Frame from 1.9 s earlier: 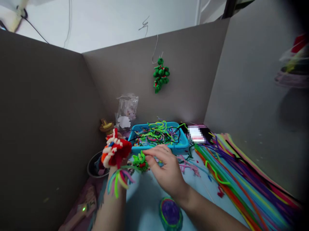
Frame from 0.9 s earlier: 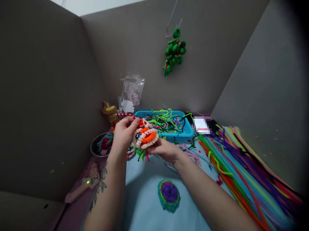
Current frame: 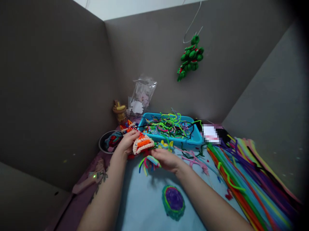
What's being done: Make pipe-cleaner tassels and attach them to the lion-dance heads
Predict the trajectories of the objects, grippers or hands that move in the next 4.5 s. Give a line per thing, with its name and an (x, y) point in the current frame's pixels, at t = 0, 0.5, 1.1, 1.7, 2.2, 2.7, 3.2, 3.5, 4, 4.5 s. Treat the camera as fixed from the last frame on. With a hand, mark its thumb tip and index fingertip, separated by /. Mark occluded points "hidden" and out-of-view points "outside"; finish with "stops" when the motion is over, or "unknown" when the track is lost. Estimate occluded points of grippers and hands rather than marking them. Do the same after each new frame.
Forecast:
orange and cream lion-dance head with multicolored tassel: (143, 145) (145, 167) (147, 166) (145, 166) (142, 170) (144, 169) stops
left hand: (144, 133)/(141, 136) (142, 152)/(141, 156) (147, 191)/(148, 180) (146, 187)/(145, 178) (148, 194)/(146, 185) (145, 191)/(146, 192) (145, 190)/(144, 187) (145, 189)/(143, 182) (150, 193)/(155, 189) (145, 185)/(148, 182)
right hand: (151, 151)/(146, 156) (148, 173)/(145, 173) (156, 178)/(150, 172) (154, 185)/(150, 173) (151, 181)/(150, 178) (151, 181)/(149, 180) (153, 180)/(151, 179) (153, 180)/(152, 180) (155, 180)/(153, 179) (155, 179)/(155, 176)

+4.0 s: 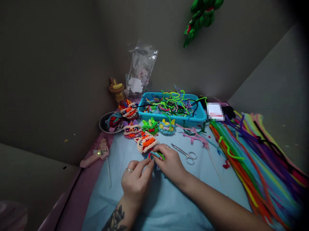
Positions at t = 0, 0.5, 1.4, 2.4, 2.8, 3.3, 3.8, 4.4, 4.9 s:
orange and cream lion-dance head with multicolored tassel: (147, 144) (146, 146) (141, 146) stops
left hand: (150, 166)/(155, 162) (145, 159)/(149, 157) (147, 150)/(150, 151) (147, 149)/(149, 150) (146, 149)/(149, 151) (147, 148)/(151, 151) stops
right hand: (155, 154)/(153, 154) (155, 153)/(155, 151) (163, 158)/(162, 164) (158, 161)/(160, 161) (160, 162)/(162, 168) (155, 164)/(153, 165) (160, 159)/(158, 163) (156, 166)/(151, 165) (156, 170)/(151, 165)

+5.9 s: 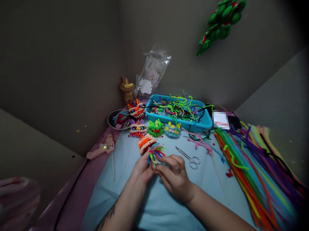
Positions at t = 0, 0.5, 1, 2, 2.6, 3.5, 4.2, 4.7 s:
right hand: (160, 168)/(156, 168) (165, 160)/(162, 163) (163, 160)/(159, 166) (165, 162)/(160, 161) (161, 164)/(155, 158) (163, 163)/(159, 166) (165, 163)/(160, 163) (164, 162)/(162, 164)

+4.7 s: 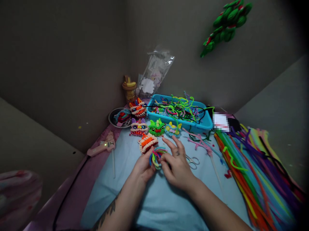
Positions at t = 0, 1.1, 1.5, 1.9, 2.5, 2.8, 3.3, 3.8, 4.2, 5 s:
right hand: (165, 161)/(162, 163) (167, 163)/(162, 158) (168, 158)/(164, 160) (172, 159)/(166, 158) (169, 157)/(164, 158) (173, 154)/(167, 156) (169, 154)/(166, 158) (166, 158)/(162, 158) (166, 155)/(163, 159) (168, 152)/(164, 154)

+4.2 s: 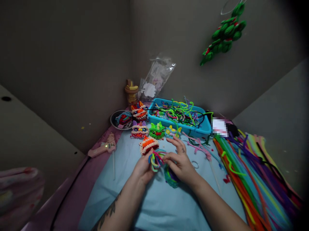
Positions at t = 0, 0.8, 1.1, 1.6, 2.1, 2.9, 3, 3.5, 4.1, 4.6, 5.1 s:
right hand: (167, 158)/(164, 162) (168, 155)/(165, 156) (166, 156)/(164, 159) (169, 155)/(164, 156) (163, 155)/(161, 153) (163, 151)/(164, 154) (165, 150)/(163, 152) (162, 152)/(161, 155) (165, 143)/(163, 148) (155, 155)/(159, 158) (156, 151)/(158, 153)

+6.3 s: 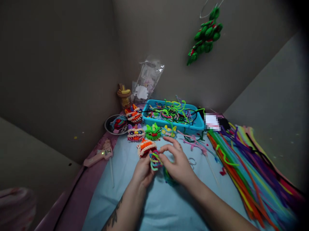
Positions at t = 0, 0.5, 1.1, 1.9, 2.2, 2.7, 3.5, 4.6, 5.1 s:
orange and cream lion-dance head with multicolored tassel: (147, 150) (147, 149) (147, 149) (147, 148) (147, 149) (147, 149) (146, 150) (151, 142) (175, 71)
left hand: (156, 151)/(155, 149) (157, 152)/(155, 150) (155, 152)/(155, 150) (154, 150)/(157, 151) (154, 150)/(157, 152) (155, 151)/(155, 151) (155, 151)/(155, 149) (156, 156)/(156, 149) (152, 147)/(149, 145)
right hand: (161, 155)/(158, 155) (159, 160)/(157, 163) (159, 165)/(158, 163) (162, 166)/(160, 167) (159, 170)/(155, 171) (158, 162)/(158, 163) (160, 140)/(158, 137) (146, 127)/(149, 128) (182, 45)/(182, 44)

